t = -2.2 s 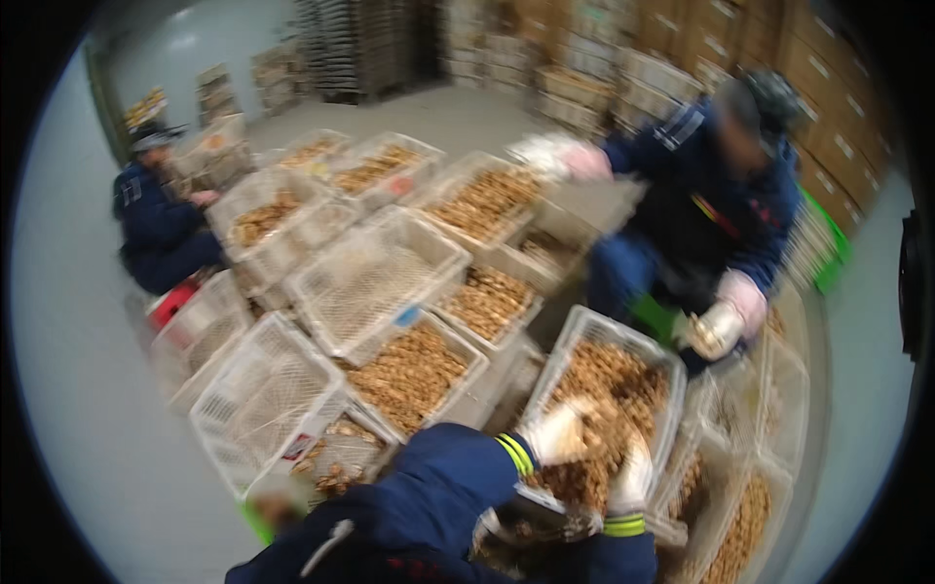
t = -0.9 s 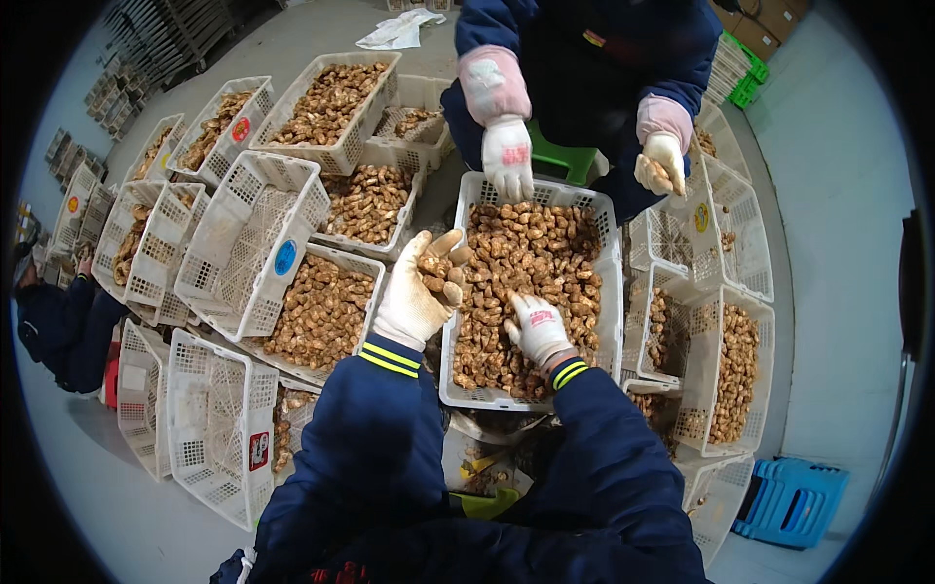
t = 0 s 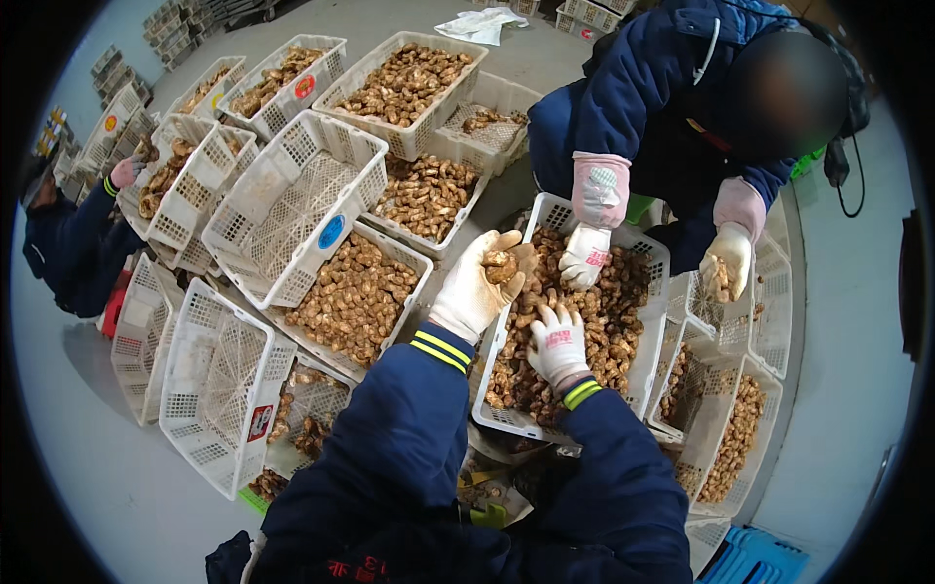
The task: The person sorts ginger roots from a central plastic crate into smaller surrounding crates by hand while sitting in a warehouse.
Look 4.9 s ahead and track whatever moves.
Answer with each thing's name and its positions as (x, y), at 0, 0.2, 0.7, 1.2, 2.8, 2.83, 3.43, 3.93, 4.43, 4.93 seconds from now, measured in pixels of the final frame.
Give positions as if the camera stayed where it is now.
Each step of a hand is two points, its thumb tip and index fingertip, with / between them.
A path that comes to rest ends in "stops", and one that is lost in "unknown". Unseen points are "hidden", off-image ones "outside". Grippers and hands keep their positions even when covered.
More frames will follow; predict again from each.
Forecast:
handful of tan ginger roots: (500, 267) (499, 266) (503, 266) (507, 265) (527, 269) (535, 273) (521, 269) (489, 261) stops
bunch of dark ginger pieces: hidden hidden hidden hidden (605, 347) (618, 353) (654, 519) (621, 520) (634, 510) hidden
left hand: (489, 233)/(518, 237) (489, 234)/(517, 237) (492, 235)/(517, 239) (496, 233)/(520, 236) (522, 240)/(544, 245) (528, 242)/(550, 246) (518, 239)/(538, 246) (490, 233)/(503, 244) stops
right hand: (533, 347)/(539, 324) (574, 366)/(581, 344) (539, 359)/(549, 344) (591, 355)/(585, 333) (627, 347)/(622, 334) (635, 351)/(629, 339) (667, 519)/(663, 518) (634, 520)/(627, 520) (649, 510)/(644, 508) (717, 469)/(710, 460)

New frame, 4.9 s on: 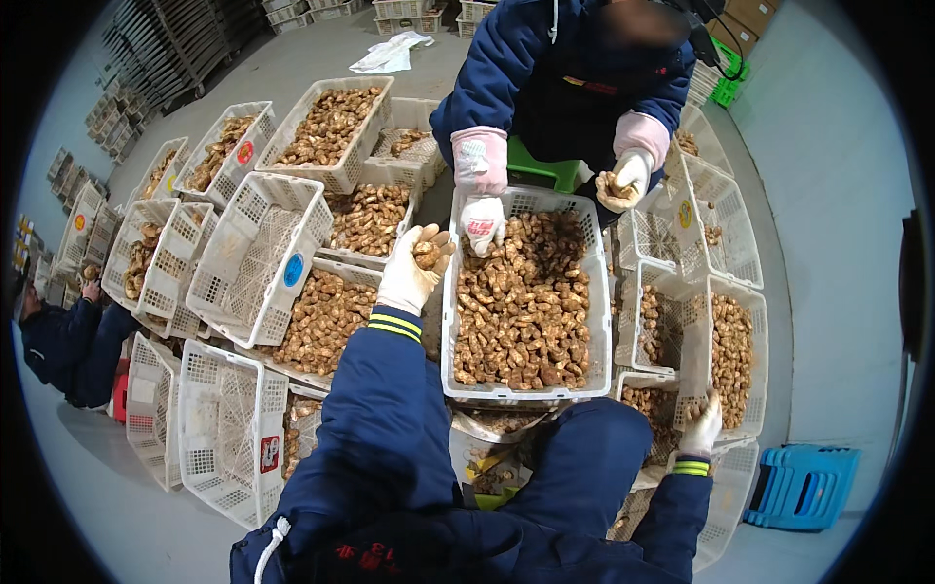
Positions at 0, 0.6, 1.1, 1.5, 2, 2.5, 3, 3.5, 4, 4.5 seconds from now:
left hand: (412, 225)/(434, 229) (406, 214)/(430, 213) (406, 216)/(430, 213) (413, 217)/(434, 215) (415, 218)/(435, 216) (489, 240)/(499, 236) (502, 257)/(521, 253) (520, 263)/(530, 259) (525, 266)/(528, 273) (529, 294)/(532, 270)
right hand: (716, 392)/(707, 386) (507, 339)/(508, 322) (544, 309)/(539, 298) (496, 352)/(490, 332) (517, 323)/(515, 323) (532, 288)/(522, 286) (536, 285)/(528, 280) (538, 286)/(531, 277) (538, 287)/(534, 274) (539, 289)/(541, 266)

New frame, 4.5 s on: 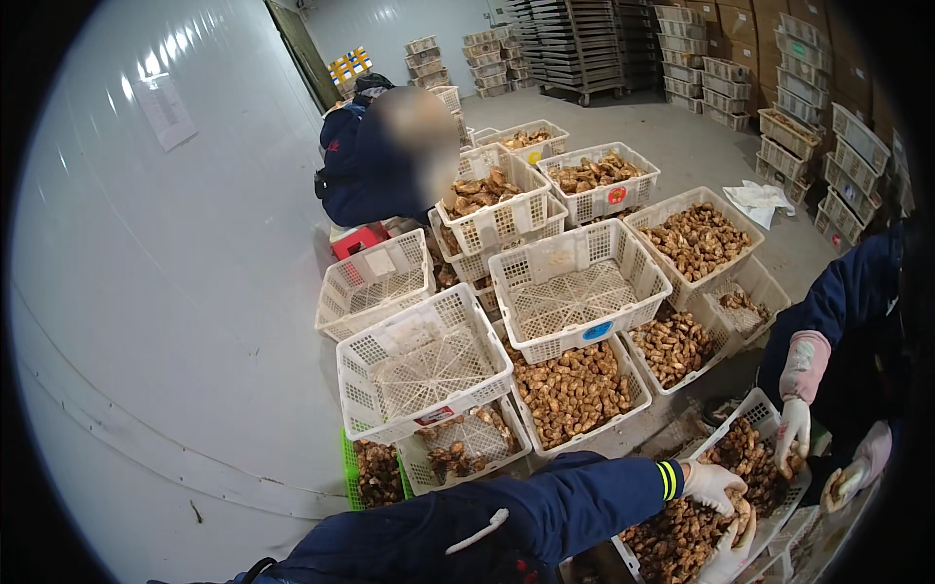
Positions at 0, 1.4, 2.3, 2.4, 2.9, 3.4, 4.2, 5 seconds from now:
handful of tan ginger roots: hidden hidden (707, 434) (695, 426) (718, 469) (703, 506) (698, 437) (716, 431)
left hand: (725, 514)/(740, 497) (725, 522)/(724, 504) (726, 414)/(727, 425) (707, 398)/(709, 408) (736, 446)/(743, 453) (727, 497)/(725, 495) (712, 409)/(717, 408) (727, 409)/(732, 410)
right hand: (739, 519)/(753, 503) (726, 523)/(737, 511) (731, 527)/(740, 517) (725, 521)/(734, 510) (738, 527)/(739, 509) (760, 530)/(740, 506) (660, 531)/(666, 527) (701, 519)/(703, 511)

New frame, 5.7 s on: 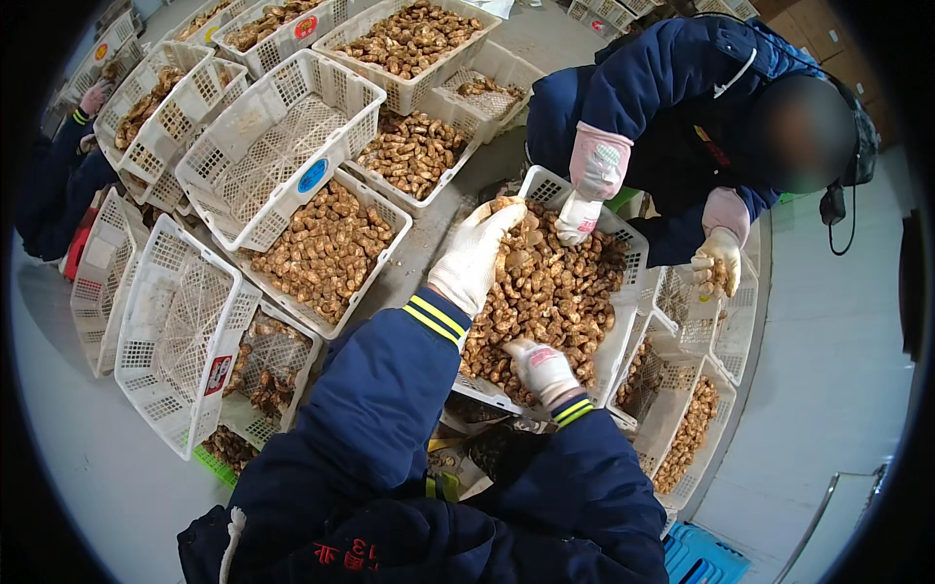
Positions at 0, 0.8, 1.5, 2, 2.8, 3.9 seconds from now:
handful of tan ginger roots: (505, 241) (512, 245) (515, 250) (564, 279) (563, 325) (555, 327)
small bunch of brown ginger roots: hidden (583, 356) (640, 358) (614, 320) (601, 335) (581, 330)
left hand: (514, 208)/(524, 203) (513, 212)/(521, 209) (520, 222)/(530, 220) (543, 226)/(577, 248) (571, 296)/(585, 305) (565, 288)/(573, 305)
right hand: (524, 359)/(514, 346) (608, 340)/(592, 327) (664, 341)/(649, 346) (643, 310)/(626, 296) (634, 317)/(606, 298) (572, 333)/(592, 300)

